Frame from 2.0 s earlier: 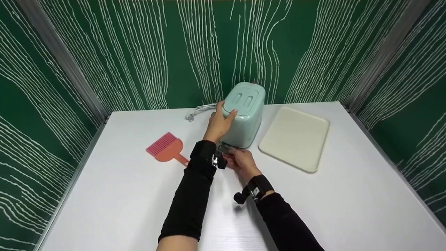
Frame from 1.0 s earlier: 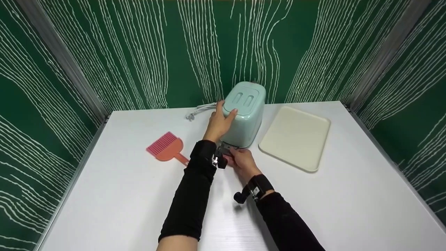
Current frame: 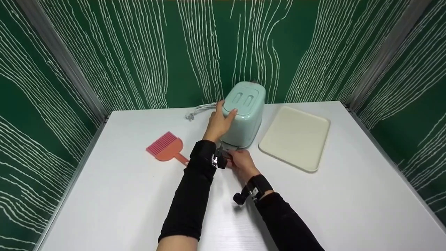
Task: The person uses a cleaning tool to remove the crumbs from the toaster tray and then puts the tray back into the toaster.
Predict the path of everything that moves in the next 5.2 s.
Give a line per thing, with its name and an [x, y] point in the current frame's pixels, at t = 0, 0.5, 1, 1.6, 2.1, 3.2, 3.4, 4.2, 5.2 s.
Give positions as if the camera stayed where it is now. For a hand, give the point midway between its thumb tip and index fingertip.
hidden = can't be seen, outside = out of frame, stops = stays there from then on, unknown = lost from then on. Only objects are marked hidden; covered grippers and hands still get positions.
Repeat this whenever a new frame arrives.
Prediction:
metal toaster crumb tray: [226, 149] [227, 149] [227, 150] [227, 152] [227, 153] [228, 156] [228, 158] [225, 162] [217, 161]
left hand: [238, 103] [239, 103] [238, 103] [239, 103] [238, 103] [239, 103] [239, 103] [238, 103] [222, 125]
right hand: [237, 152] [238, 154] [237, 156] [235, 158] [233, 161] [234, 168] [235, 170] [230, 175] [224, 174]

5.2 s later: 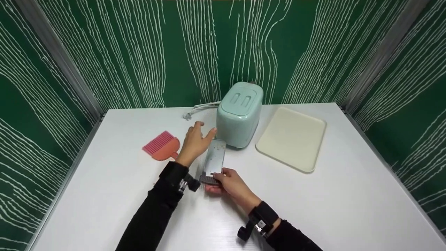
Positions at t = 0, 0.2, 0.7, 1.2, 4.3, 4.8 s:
metal toaster crumb tray: [214, 160] [213, 158] [208, 151] [202, 150] [195, 144] [194, 144]
left hand: [219, 125] [211, 136] [213, 162] [209, 159] [201, 150] [201, 151]
right hand: [221, 174] [220, 171] [215, 165] [207, 163] unknown

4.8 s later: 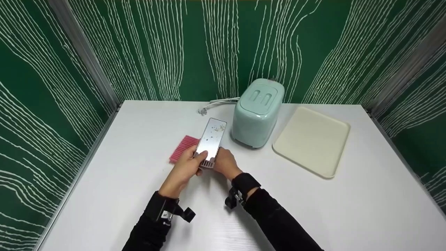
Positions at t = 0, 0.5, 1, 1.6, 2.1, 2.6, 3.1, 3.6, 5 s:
orange brush with pink bristles: hidden [190, 144] [201, 137] [238, 121] [296, 120] [335, 130] [336, 136] [319, 140] [320, 139]
metal toaster crumb tray: [210, 142] [212, 143] [220, 144] [242, 146] [266, 145] [284, 145] [294, 144] [291, 152] [289, 144]
left hand: [217, 149] [218, 149] [223, 148] [245, 152] [268, 149] [286, 150] [301, 147] [306, 147] [304, 142]

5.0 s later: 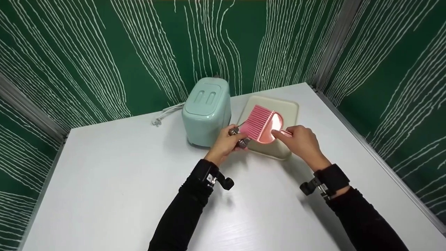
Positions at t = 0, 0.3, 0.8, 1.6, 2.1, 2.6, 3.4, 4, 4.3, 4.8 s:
orange brush with pink bristles: [264, 125] [265, 125] [265, 125] [270, 122] [274, 122] [280, 121] [284, 121] [288, 118] [282, 118] [287, 121]
metal toaster crumb tray: [241, 136] [241, 134] [243, 131] [245, 128] [248, 126] [252, 125] [254, 125] stops
right hand: [290, 136] [291, 135] [290, 135] [295, 133] [298, 132] [302, 132] [305, 130] [308, 129] [305, 130] [308, 131]

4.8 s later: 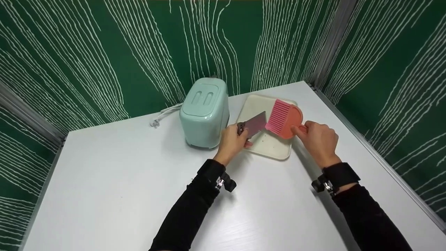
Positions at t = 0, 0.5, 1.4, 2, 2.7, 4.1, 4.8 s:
orange brush with pink bristles: [286, 120] [289, 116] [275, 117] [290, 117] [280, 141] [273, 143] [281, 140]
right hand: [307, 130] [312, 130] [298, 130] [312, 130] [310, 147] [301, 149] [306, 148]

